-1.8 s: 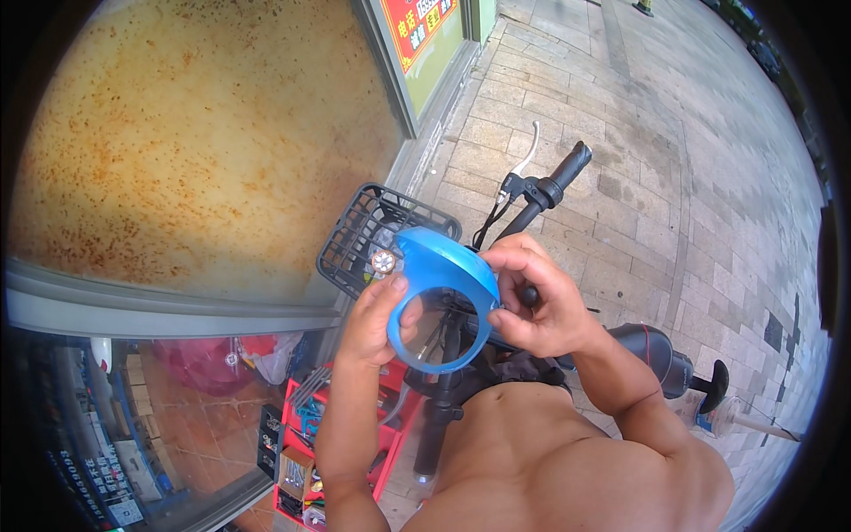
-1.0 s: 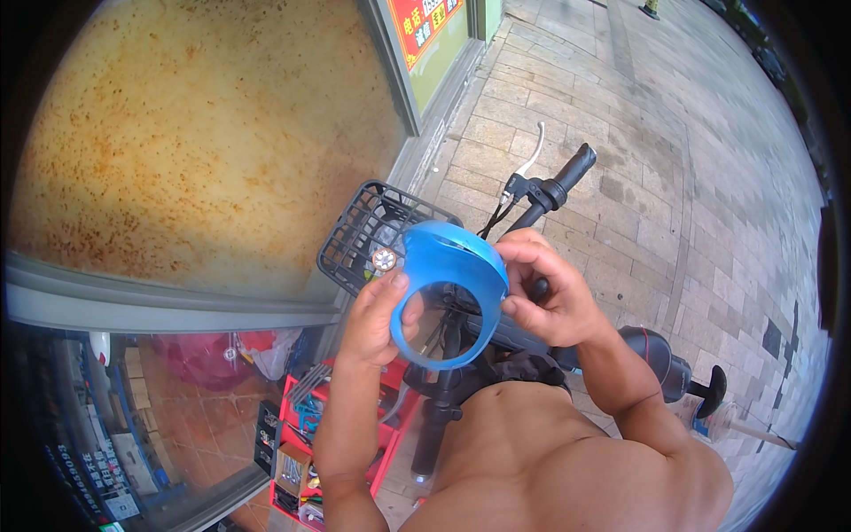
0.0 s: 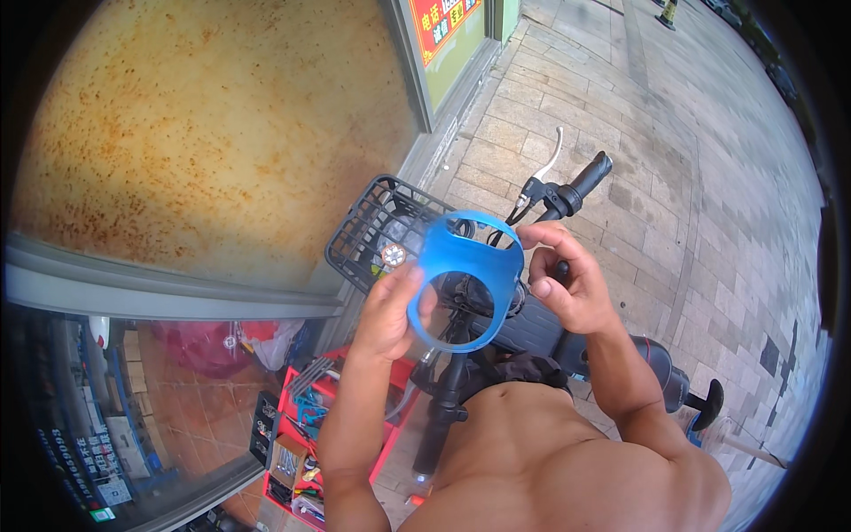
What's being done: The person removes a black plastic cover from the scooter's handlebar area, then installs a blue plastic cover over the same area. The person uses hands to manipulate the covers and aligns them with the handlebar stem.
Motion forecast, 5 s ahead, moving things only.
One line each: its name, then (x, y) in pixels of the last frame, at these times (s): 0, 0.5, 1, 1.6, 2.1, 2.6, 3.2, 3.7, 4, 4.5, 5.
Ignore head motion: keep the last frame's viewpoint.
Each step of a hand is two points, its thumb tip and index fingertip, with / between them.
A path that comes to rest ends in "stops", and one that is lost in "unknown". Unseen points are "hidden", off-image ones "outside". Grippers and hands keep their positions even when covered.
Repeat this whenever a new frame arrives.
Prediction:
blue plastic cover: (467, 267) (475, 256) (469, 252) (482, 255) (422, 241) (481, 271) (479, 276) (480, 278) (481, 279) (483, 276) (470, 267)
small black-handled screwdriver: (561, 271) (573, 272) (563, 264) (552, 261) (589, 280) hidden hidden hidden hidden hidden hidden
left hand: (413, 264)/(432, 267) (426, 272)/(417, 240) (424, 273)/(433, 261) (433, 280)/(451, 271) (395, 283)/(362, 251) (432, 295)/(434, 258) (431, 298)/(436, 259) (438, 302)/(440, 260) (440, 300)/(443, 259) (440, 298)/(449, 258) (425, 271)/(437, 256)
right hand: (533, 287)/(523, 233) (560, 272)/(538, 232) (527, 258)/(535, 241) (527, 246)/(535, 242) (566, 267)/(568, 258) (500, 325)/(520, 250) (498, 322)/(516, 258) (501, 326)/(521, 262) (502, 328)/(523, 265) (500, 325)/(527, 253) (493, 307)/(500, 234)

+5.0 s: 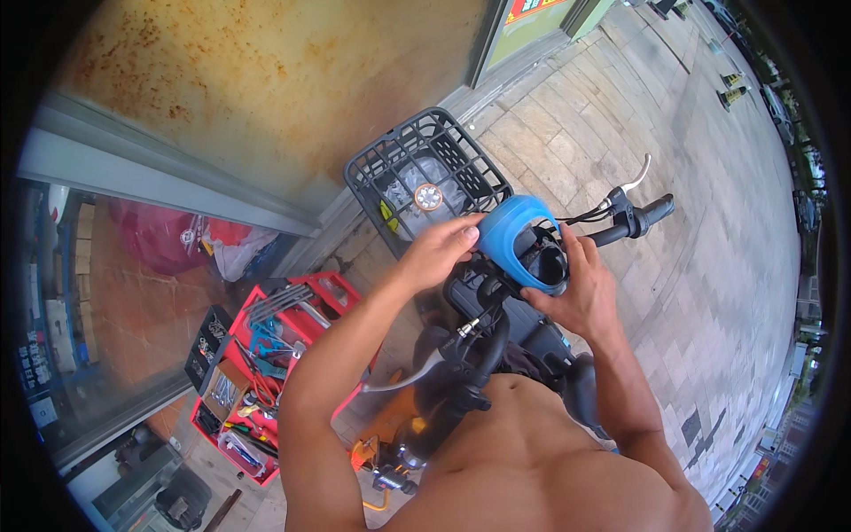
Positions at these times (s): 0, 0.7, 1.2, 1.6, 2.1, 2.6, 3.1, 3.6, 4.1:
blue plastic cover: (524, 245) (527, 257) (530, 261) (530, 266) (528, 264) (525, 260) (544, 262) (548, 263) (560, 269)
left hand: (476, 230)/(484, 218) (505, 226)/(515, 220) (520, 233)/(516, 211) (523, 242)/(518, 212) (524, 236)/(515, 213) (528, 228)/(528, 236) (536, 226)/(530, 227) (516, 215)/(534, 243) (557, 251)/(535, 230)
right hand: (533, 295)/(568, 225) (533, 301)/(564, 238) (534, 311)/(569, 256) (530, 310)/(568, 264) (527, 310)/(566, 257) (534, 300)/(564, 241) (550, 303)/(584, 255) (554, 303)/(596, 256) (544, 310)/(594, 260)

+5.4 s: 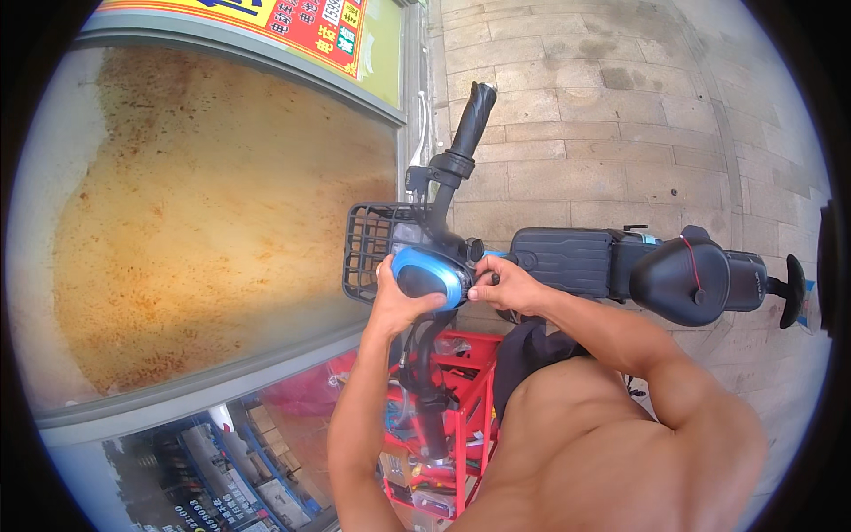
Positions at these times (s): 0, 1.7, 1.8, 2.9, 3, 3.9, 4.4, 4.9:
blue plastic cover: (429, 278) (343, 293) (336, 287) (502, 92) (505, 95) (488, 190) (438, 298) (405, 283)
small black-handled screwdriver: (493, 278) (524, 264) (511, 254) hidden hidden hidden hidden hidden
left hand: (442, 301)/(390, 257) (370, 320)/(327, 274) (359, 318)/(313, 273) (423, 272)/(429, 258) (423, 273)/(428, 258) (390, 328)/(352, 239) (405, 375)/(359, 269) (365, 325)/(370, 298)
right hand: (468, 295)/(472, 278) (492, 278)/(496, 267) (486, 271)/(484, 250) (470, 120)/(471, 104) (476, 110)/(474, 102) (455, 175)/(447, 190) (393, 300)/(396, 305) (419, 275)/(412, 275)

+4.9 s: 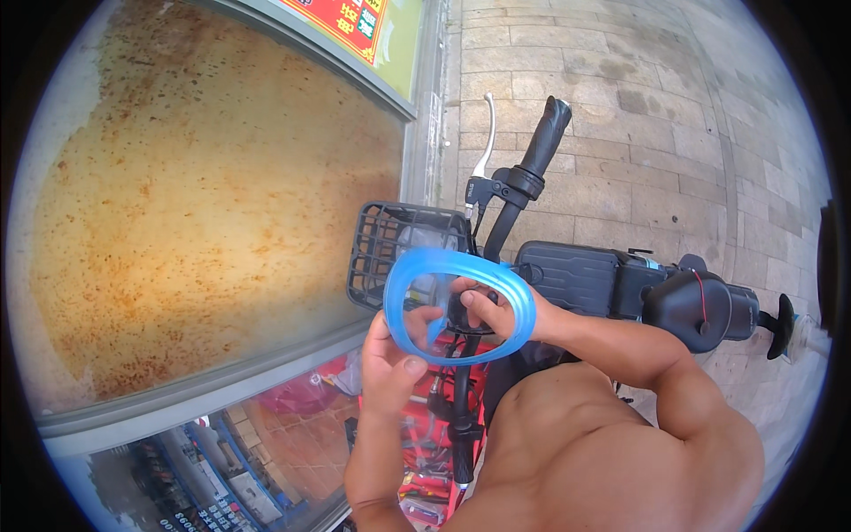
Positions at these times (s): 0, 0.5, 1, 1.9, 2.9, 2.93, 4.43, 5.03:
left hand: (423, 358)/(419, 322) (432, 320)/(421, 295) (430, 317)/(411, 278) (441, 321)/(415, 278) (450, 321)/(422, 281) (450, 320)/(423, 280) (457, 346)/(477, 282) (455, 348)/(479, 283)
right hand: (468, 296)/(456, 294) (496, 340)/(498, 275) (496, 338)/(492, 283) (507, 339)/(503, 285) (505, 338)/(502, 278) (506, 338)/(502, 278) (499, 332)/(503, 304) (495, 332)/(493, 308)

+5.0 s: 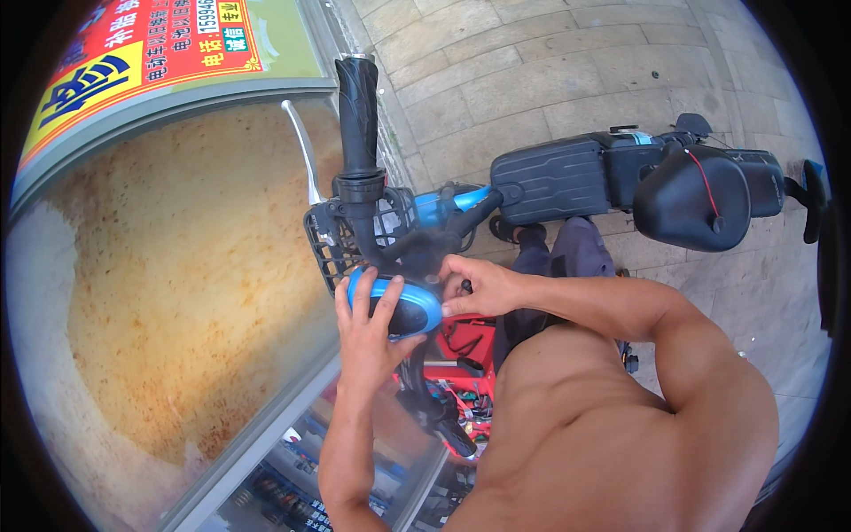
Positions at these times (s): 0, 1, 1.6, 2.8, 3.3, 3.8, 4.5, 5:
blue plastic cover: (396, 305) (402, 294) (390, 285) (401, 276) (404, 273) (403, 274) (408, 273) (415, 269)
small black-handled screwdriver: (467, 286) (482, 265) hidden hidden hidden hidden hidden hidden
left hand: (414, 341)/(400, 281) (403, 318)/(356, 275) (385, 297)/(404, 270) (401, 271)/(410, 252) (414, 285)/(416, 245) (388, 258)/(419, 241) (405, 255)/(421, 235) (415, 251)/(425, 231)
right hand: (446, 314)/(441, 285) (457, 295)/(460, 264) (400, 322)/(348, 284) (427, 314)/(360, 252) (429, 314)/(366, 249) (424, 319)/(359, 255) stops

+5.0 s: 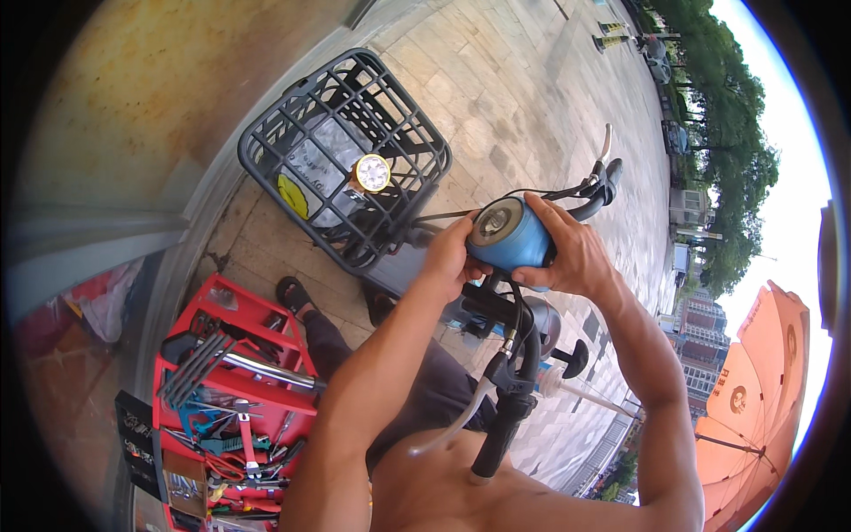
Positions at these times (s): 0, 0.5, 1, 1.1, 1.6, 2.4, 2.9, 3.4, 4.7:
blue plastic cover: (513, 235) (516, 236) (520, 241) (517, 242) (504, 241) (497, 245) (504, 255) (499, 257) (480, 262)
small black-handled screwdriver: hidden hidden (558, 285) (556, 287) (540, 289) (487, 271) (493, 283) (504, 283) (506, 288)
left hand: (468, 218)/(485, 214) (472, 219)/(478, 219) (527, 256)/(476, 209) (525, 260)/(472, 206) (520, 263)/(479, 176) (497, 293)/(514, 205) (499, 300)/(521, 186) (531, 262)/(448, 202) (465, 190)/(429, 210)
right hand: (519, 277)/(534, 192) (515, 281)/(545, 200) (523, 291)/(557, 238) (521, 294)/(554, 241) (526, 275)/(527, 255) (501, 276)/(467, 280) (508, 293)/(483, 292) (521, 297)/(486, 255) (519, 303)/(485, 264)

